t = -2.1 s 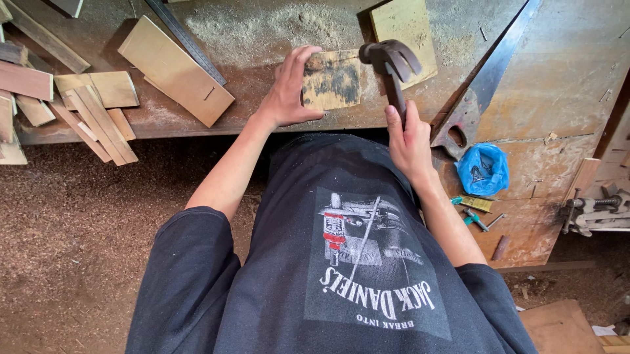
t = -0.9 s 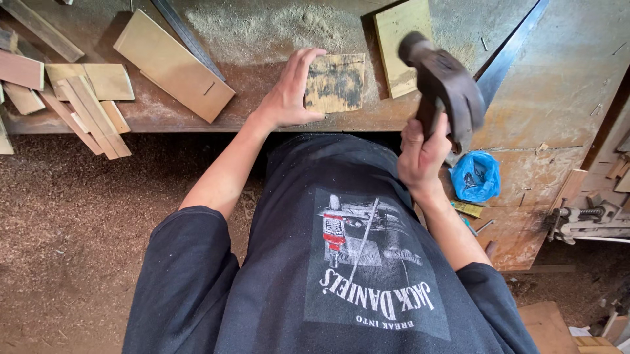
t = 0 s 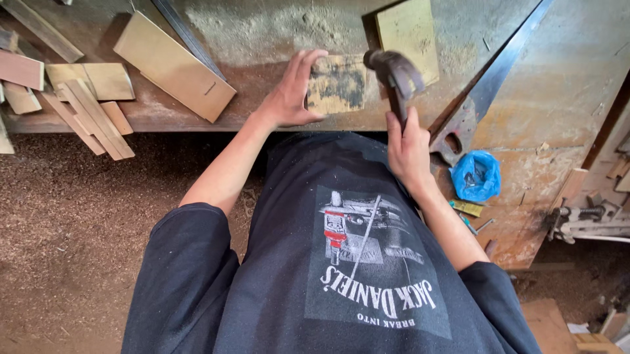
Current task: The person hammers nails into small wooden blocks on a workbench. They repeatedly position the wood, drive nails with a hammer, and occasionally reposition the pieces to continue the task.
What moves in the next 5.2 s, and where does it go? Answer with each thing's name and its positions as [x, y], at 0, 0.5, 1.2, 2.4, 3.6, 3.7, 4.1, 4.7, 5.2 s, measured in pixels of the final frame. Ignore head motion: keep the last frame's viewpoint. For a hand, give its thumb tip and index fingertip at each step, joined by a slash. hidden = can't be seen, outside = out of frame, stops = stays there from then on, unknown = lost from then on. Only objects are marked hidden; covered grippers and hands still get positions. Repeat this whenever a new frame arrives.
claw hammer: [396, 88] [379, 99] [401, 92] [398, 91] [333, 109] [310, 118] [259, 137] [224, 117] [195, 105]
small wooden box with black-stained top: [336, 85] [338, 87] [338, 86] [340, 87] [322, 74] stops
wide grooved wooden slat: [98, 119] [98, 119] [98, 119] [98, 119] [98, 119] [98, 119] [98, 119] [97, 142] [39, 102]
thin wooden strip: [74, 124] [74, 124] [74, 124] [74, 124] [74, 124] [74, 124] [74, 124] [83, 134] outside
left hand: [327, 117]/[324, 54] [325, 121]/[326, 56] [326, 123]/[325, 59] [327, 125]/[329, 55] [300, 128]/[264, 71] [273, 139]/[256, 100] [223, 150]/[229, 148] [154, 138]/[166, 133] [132, 115]/[158, 116]
right hand: [390, 117]/[397, 117] [379, 128]/[389, 130] [396, 121]/[401, 124] [395, 116]/[395, 129] [335, 138]/[343, 139] [319, 146]/[328, 144] [268, 157]/[282, 147] [234, 134]/[237, 120] [207, 122]/[207, 104]

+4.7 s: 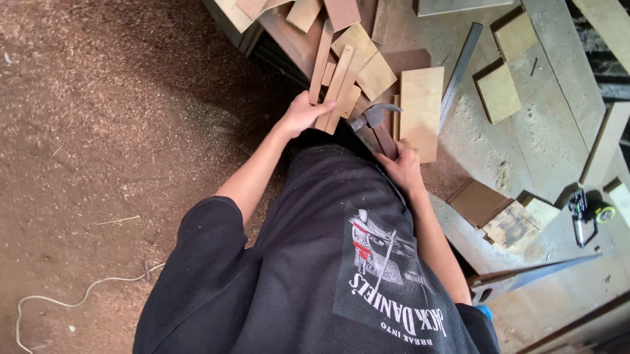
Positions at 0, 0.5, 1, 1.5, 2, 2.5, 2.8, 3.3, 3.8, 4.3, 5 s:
claw hammer: [382, 136] [379, 109] [373, 130] [421, 157] [447, 177] [456, 177] [466, 173] [471, 175] [475, 187] [464, 175] [504, 222]
small wooden box with black-stained top: [502, 221] [502, 221] [502, 221] [502, 221] [502, 221] [452, 135] [450, 130] [444, 134] stops
wide grooved wooden slat: [338, 88] [353, 28] outside stops
thin wooden strip: [321, 61] outside stops
left hand: [335, 102]/[333, 98] [333, 64]/[338, 79] [339, 64]/[343, 81] [393, 81]/[392, 90] [453, 108]/[437, 106] [410, 152]/[475, 111] [417, 160]/[474, 109] [402, 138]/[457, 104] [397, 136]/[454, 106] [400, 137]/[455, 106] [404, 136]/[457, 105]
right hand: [376, 154]/[386, 146] [373, 129]/[388, 119] [360, 140]/[374, 150] [399, 164]/[407, 161] [427, 185]/[428, 184] [434, 190]/[450, 178] [442, 184]/[446, 176] [449, 191]/[464, 185] [449, 200]/[443, 203] [438, 189]/[435, 196] [464, 214]/[460, 209]

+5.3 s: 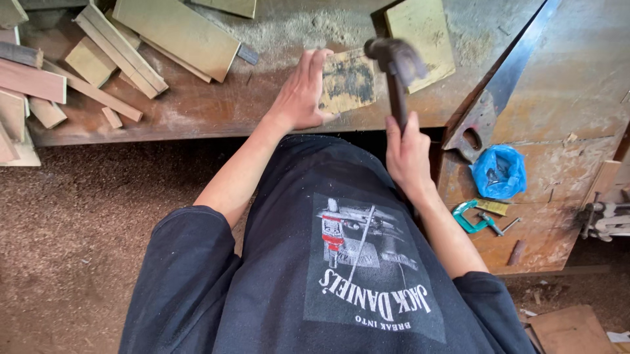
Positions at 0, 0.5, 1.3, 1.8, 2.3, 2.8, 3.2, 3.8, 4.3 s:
claw hammer: [397, 87] [396, 85] [400, 116] [411, 104] [427, 110] [434, 113] [433, 118] [408, 125] [438, 91]
small wooden box with black-stained top: [346, 82] [346, 85] [341, 86] [335, 94] [339, 96] [352, 94] [352, 96] [347, 95] [348, 93]
left hand: [333, 116]/[329, 54] [332, 117]/[329, 56] [327, 121]/[326, 56] [310, 120]/[339, 58] [318, 127]/[346, 51] [373, 110]/[347, 57] [373, 109]/[349, 66] [358, 106]/[343, 66] [370, 110]/[343, 63]
right hand: [390, 119]/[399, 122] [389, 119]/[397, 125] [400, 136]/[409, 127] [411, 116]/[424, 100] [410, 109]/[410, 84] [412, 109]/[410, 84] [411, 116]/[409, 90] [397, 128]/[397, 104] [415, 86]/[417, 69]

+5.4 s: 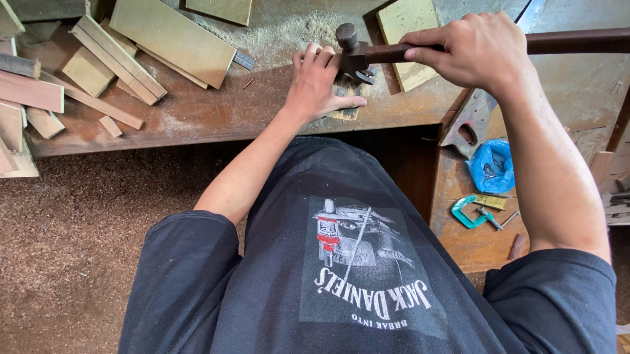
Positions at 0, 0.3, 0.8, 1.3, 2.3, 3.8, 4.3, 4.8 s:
claw hammer: [433, 51] [422, 68] [412, 78] [378, 81] [370, 83] [371, 90] [395, 103] [390, 88]
small wooden box with black-stained top: [341, 89] [339, 87] [333, 75] [325, 73] [322, 75] stops
left hand: [365, 109]/[339, 56] [365, 108]/[343, 70] [356, 103]/[324, 44] [318, 109]/[316, 36] [316, 108]/[311, 41] [312, 111]/[312, 48] [308, 108]/[309, 47] [307, 108]/[307, 47]
right hand: [407, 53]/[411, 35] [390, 72]/[388, 50] [400, 106]/[403, 91] [379, 104]/[385, 109] [367, 109]/[373, 118] [366, 115]/[371, 117] [379, 129]/[380, 123] [387, 113]/[388, 120]

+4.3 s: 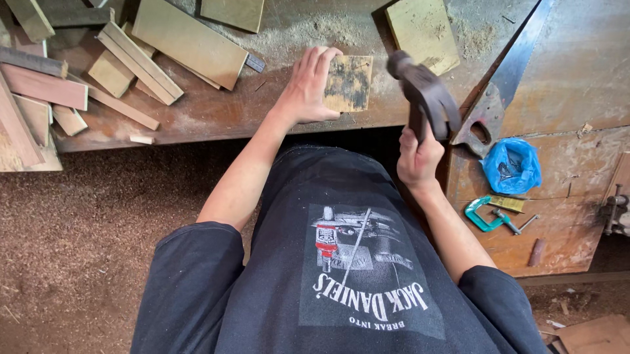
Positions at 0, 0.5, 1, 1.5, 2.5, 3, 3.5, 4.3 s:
claw hammer: [423, 108] [419, 93] [414, 101] [416, 107] [440, 64] [444, 60] [434, 80] [407, 97]
small wooden box with black-stained top: [346, 84] [345, 83] [337, 90] [339, 92] [345, 95] [347, 102] [346, 97] [348, 90]
left hand: [334, 113]/[337, 54] [333, 113]/[335, 53] [315, 120]/[341, 56] [317, 120]/[340, 56] [330, 118]/[341, 59] [329, 128]/[347, 72] [330, 127]/[348, 65] [331, 121]/[345, 56]
right hand: [407, 134]/[407, 127] [415, 117]/[415, 125] [404, 105]/[423, 95] [399, 106]/[391, 79] [406, 72]/[416, 47] [413, 58]/[424, 40] [424, 88]/[435, 66] [404, 122]/[398, 122]

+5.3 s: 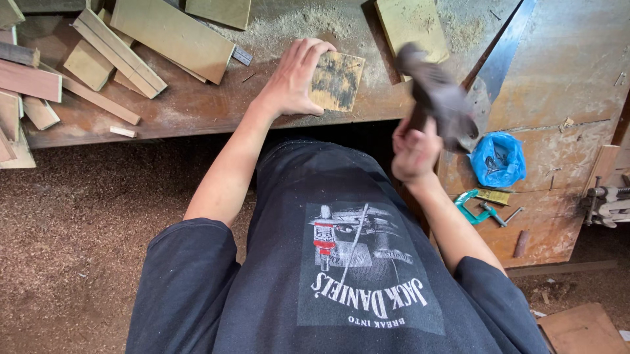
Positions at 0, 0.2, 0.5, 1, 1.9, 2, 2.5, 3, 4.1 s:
claw hammer: [433, 106] [386, 92] [457, 98] [444, 99] [395, 90] [401, 87] [393, 92] [370, 75] [380, 68]
left hand: [317, 109]/[332, 49] [317, 114]/[333, 49] [318, 111]/[331, 49] [319, 110]/[332, 48] [318, 118]/[333, 48] [318, 117]/[334, 49] [301, 115]/[315, 50] [312, 118]/[320, 48] [325, 138]/[308, 126]
right hand: [417, 131]/[406, 119] [389, 114]/[387, 124] [442, 139]/[419, 128] [430, 136]/[410, 130] [399, 113]/[394, 127] [405, 111]/[397, 127] [366, 122]/[385, 110] [345, 122]/[371, 61] [352, 115]/[377, 62]

